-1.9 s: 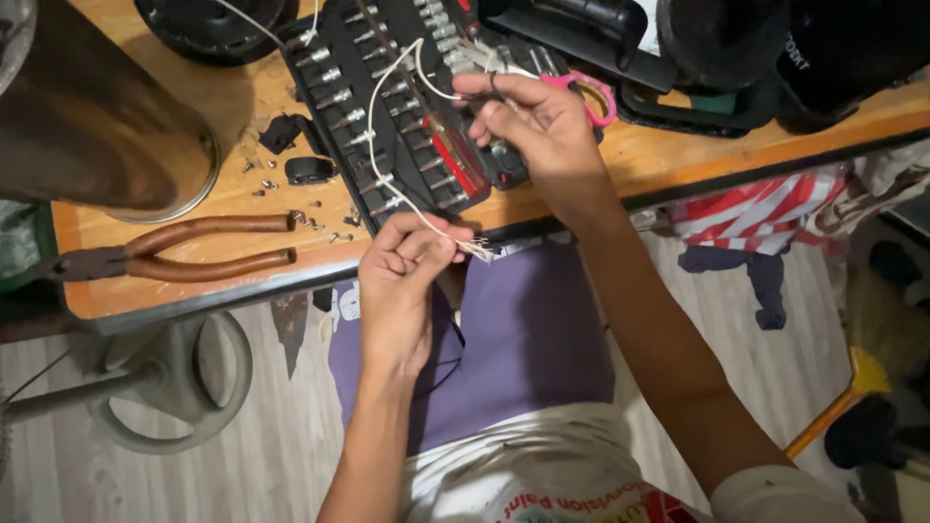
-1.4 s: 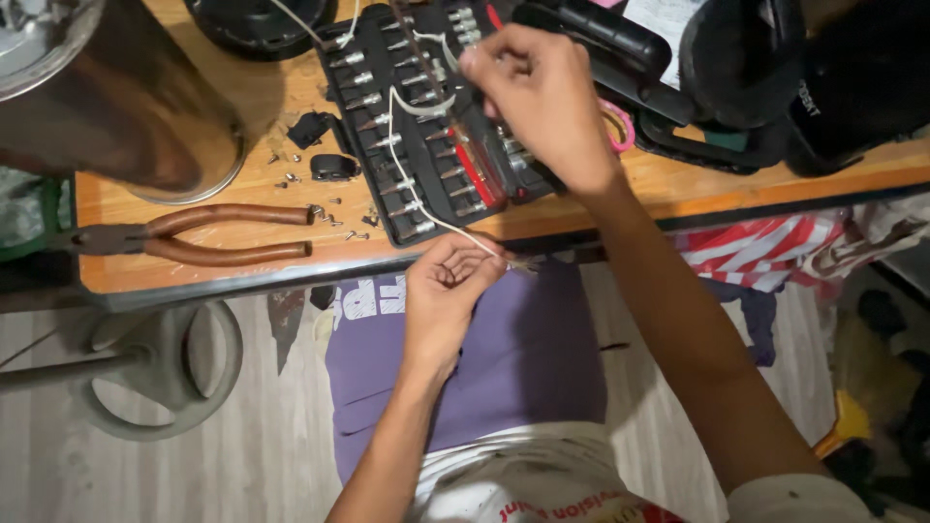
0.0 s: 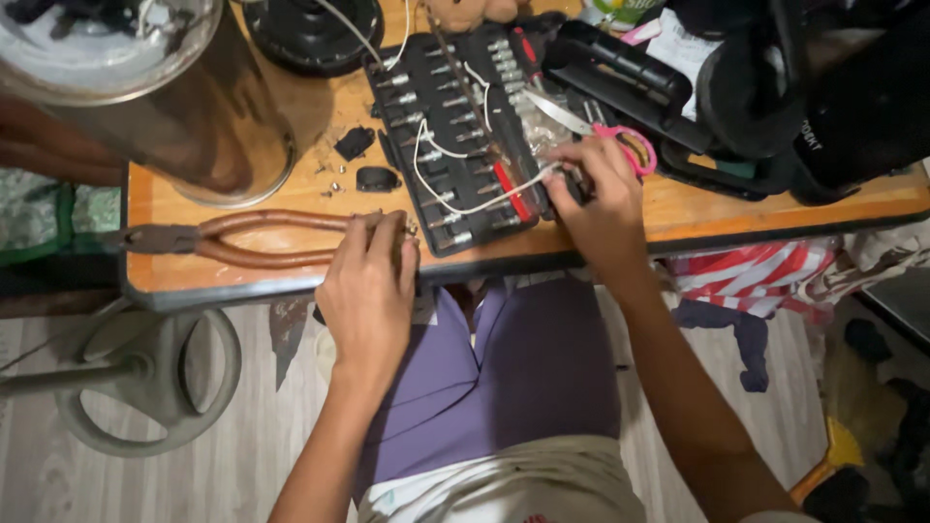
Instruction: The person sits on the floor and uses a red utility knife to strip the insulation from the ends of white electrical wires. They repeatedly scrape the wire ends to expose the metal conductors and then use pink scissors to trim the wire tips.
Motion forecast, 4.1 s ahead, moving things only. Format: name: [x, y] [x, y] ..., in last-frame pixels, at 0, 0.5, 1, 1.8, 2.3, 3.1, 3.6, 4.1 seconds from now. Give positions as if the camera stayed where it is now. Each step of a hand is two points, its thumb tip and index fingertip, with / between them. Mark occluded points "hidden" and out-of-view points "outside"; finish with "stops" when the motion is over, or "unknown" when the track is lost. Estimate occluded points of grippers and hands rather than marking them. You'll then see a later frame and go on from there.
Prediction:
left hand: [408, 235]/[397, 212] [400, 219]/[395, 219] [383, 202]/[385, 198] [401, 240]/[397, 222] [396, 219]/[392, 212] [374, 185]/[381, 165] [423, 156]/[428, 147] [410, 150]/[409, 146]
right hand: [551, 176]/[555, 153] [563, 190]/[573, 165] [571, 197]/[582, 172] [581, 209]/[575, 176] [582, 212]/[573, 178] [579, 215]/[572, 178] [618, 200]/[612, 175] [664, 184]/[663, 169]

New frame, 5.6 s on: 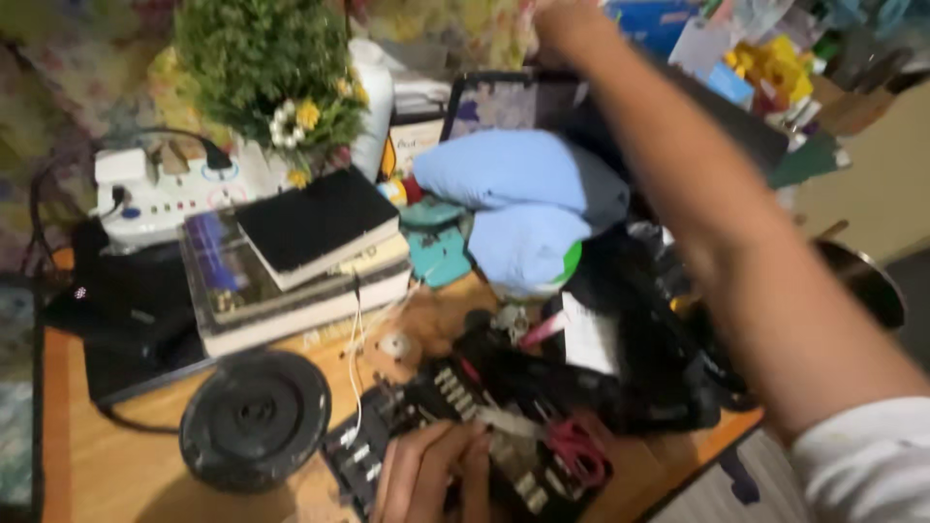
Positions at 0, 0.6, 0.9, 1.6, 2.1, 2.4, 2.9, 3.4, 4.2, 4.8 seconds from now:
small black-sleeved wire terminal: hidden hidden hidden hidden hidden hidden hidden hidden [507, 138] [501, 165]
black cylindrical kettle shell: [705, 123] [705, 123] [705, 123] [705, 123] [665, 148] [653, 152] [637, 140] [633, 148] [619, 183] [619, 183]
black-framed tablet: [511, 105] [511, 105] [511, 105] [511, 105] [507, 109] [510, 113] [499, 120] [487, 120] [483, 126] [483, 126]
left hand: [478, 437]/[469, 431] [458, 409]/[448, 404] [460, 373]/[449, 371] [521, 83]/[513, 81] [513, 109]/[523, 78] [528, 129]/[526, 106] [523, 140]/[521, 122] [512, 138]/[507, 117] [501, 128]/[500, 130] [494, 158]/[493, 164]
right hand: [534, 58]/[548, 34] [507, 50]/[515, 48] [511, 65]/[515, 63] [532, 67]/[544, 49] [573, 93]/[564, 96] [577, 66]/[573, 82] [549, 91]/[547, 94] [549, 106]/[559, 117] [499, 73]/[489, 67] outside

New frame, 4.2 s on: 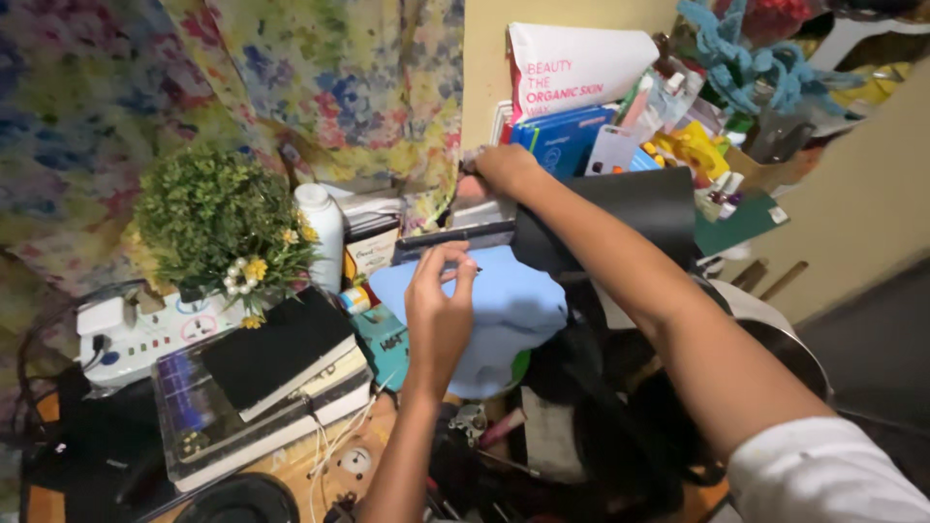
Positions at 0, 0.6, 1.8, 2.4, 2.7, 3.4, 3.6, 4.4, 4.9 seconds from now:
red utility knife: hidden [505, 146] [640, 286] [694, 230] [838, 456] outside outside outside outside
small black-sleeved wire terminal: [475, 269] [464, 304] [636, 415] [619, 378] [630, 467] outside outside outside outside
left hand: [468, 260]/[468, 261] [456, 299]/[457, 303] [621, 408]/[619, 410] [609, 377]/[607, 377] [661, 463]/[659, 462] outside outside outside outside
right hand: [486, 180]/[477, 175] [518, 119]/[537, 113] [703, 268]/[688, 255] [764, 268]/[745, 246] outside/[810, 430] outside outside outside outside

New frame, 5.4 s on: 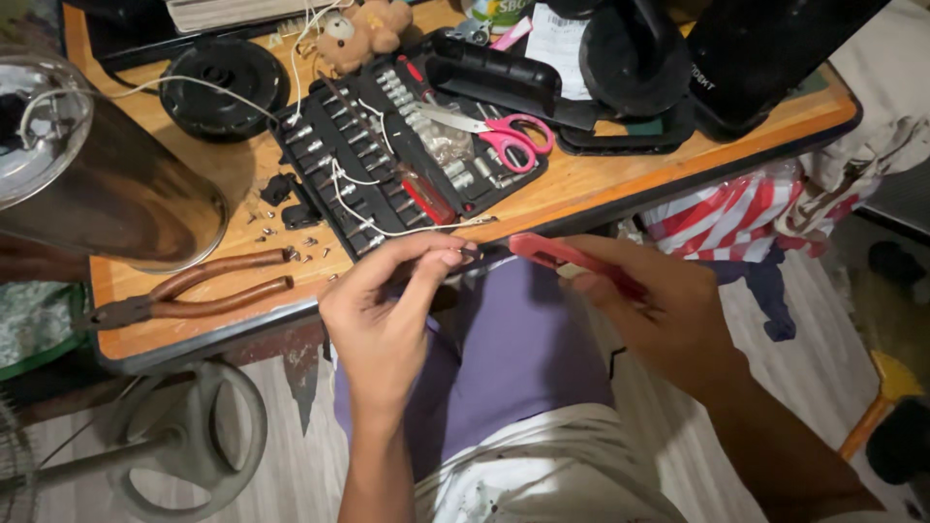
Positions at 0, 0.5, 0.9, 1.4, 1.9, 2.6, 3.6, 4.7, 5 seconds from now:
red utility knife: [574, 264] [531, 269] [515, 271] [508, 270] [499, 274] [496, 276] [501, 278] [490, 272] [462, 265]
small black-sleeved wire terminal: [471, 253] [461, 262] [454, 265] [455, 266] [453, 267] [450, 268] [448, 270] [447, 290] [421, 292]
left hand: [443, 252]/[449, 242] [437, 259]/[439, 252] [433, 261]/[436, 251] [432, 262]/[438, 255] [432, 265]/[437, 258] [428, 265]/[431, 259] [421, 263]/[421, 255] [422, 288]/[423, 278] [421, 295]/[415, 278]
right hand: [581, 277]/[571, 240] [544, 290]/[540, 247] [535, 288]/[526, 247] [531, 289]/[522, 250] [532, 291]/[523, 253] [532, 294]/[525, 257] [537, 304]/[525, 259] [470, 299]/[467, 275] [448, 298]/[445, 281]

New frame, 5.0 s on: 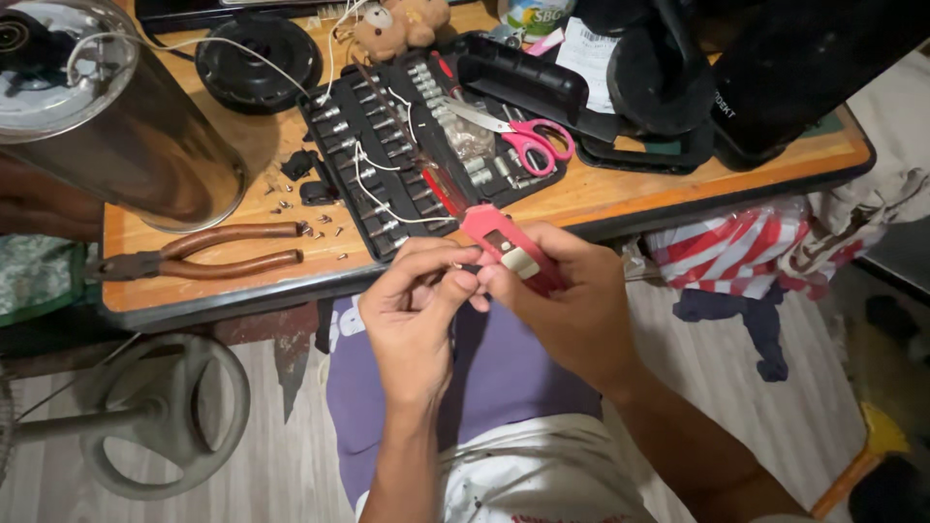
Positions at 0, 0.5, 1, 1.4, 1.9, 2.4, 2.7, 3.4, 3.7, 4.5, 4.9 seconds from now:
red utility knife: [511, 248] [524, 300] [518, 302] [513, 301] [512, 295] [510, 293] [512, 295] [511, 295] [509, 295] [503, 297] [503, 302]
small black-sleeved wire terminal: [469, 269] [454, 276] [457, 285] [460, 284] [460, 280] [461, 280] [462, 280] [465, 283] [463, 284] [460, 286] [460, 293]
left hand: [470, 271]/[467, 254] [453, 274]/[454, 265] [453, 282]/[457, 272] [454, 281]/[458, 272] [456, 276]/[460, 270] [461, 279]/[462, 271] [462, 281]/[463, 273] [467, 286]/[466, 276] [464, 288]/[464, 275] [462, 292]/[461, 279] [457, 294]/[460, 285]
right hand: [494, 279]/[493, 262] [534, 321]/[525, 272] [532, 319]/[518, 276] [533, 319]/[520, 274] [537, 315]/[521, 270] [537, 316]/[520, 270] [537, 317]/[521, 272] [537, 320]/[521, 273] [534, 318]/[517, 275] [530, 319]/[510, 277] [534, 330]/[509, 283]

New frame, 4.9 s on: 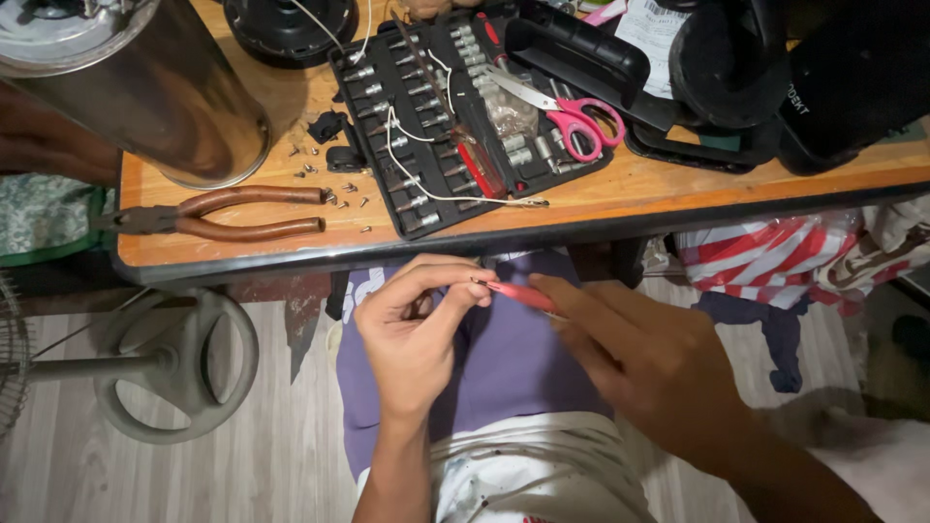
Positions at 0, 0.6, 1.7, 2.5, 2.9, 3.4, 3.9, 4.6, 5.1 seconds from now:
red utility knife: [529, 298] [539, 306] [540, 330] [549, 328] [548, 330] [544, 332] [540, 330] [544, 339] [546, 339]
small black-sleeved wire terminal: [480, 282] [484, 288] [474, 306] [470, 304] [476, 309] [476, 314] [472, 312] [479, 323] [481, 320]
left hand: [476, 282]/[481, 274] [484, 287]/[487, 277] [479, 305]/[475, 293] [472, 301]/[471, 289] [479, 308]/[473, 294] [477, 311]/[472, 301] [475, 310]/[471, 300] [482, 322]/[476, 310] [483, 319]/[476, 307]
right hand: [560, 330]/[539, 279] [574, 334]/[554, 282] [571, 357]/[554, 302] [578, 355]/[567, 300] [580, 359]/[568, 304] [575, 358]/[558, 309] [564, 355]/[551, 307] [570, 358]/[561, 311] [572, 361]/[560, 313]

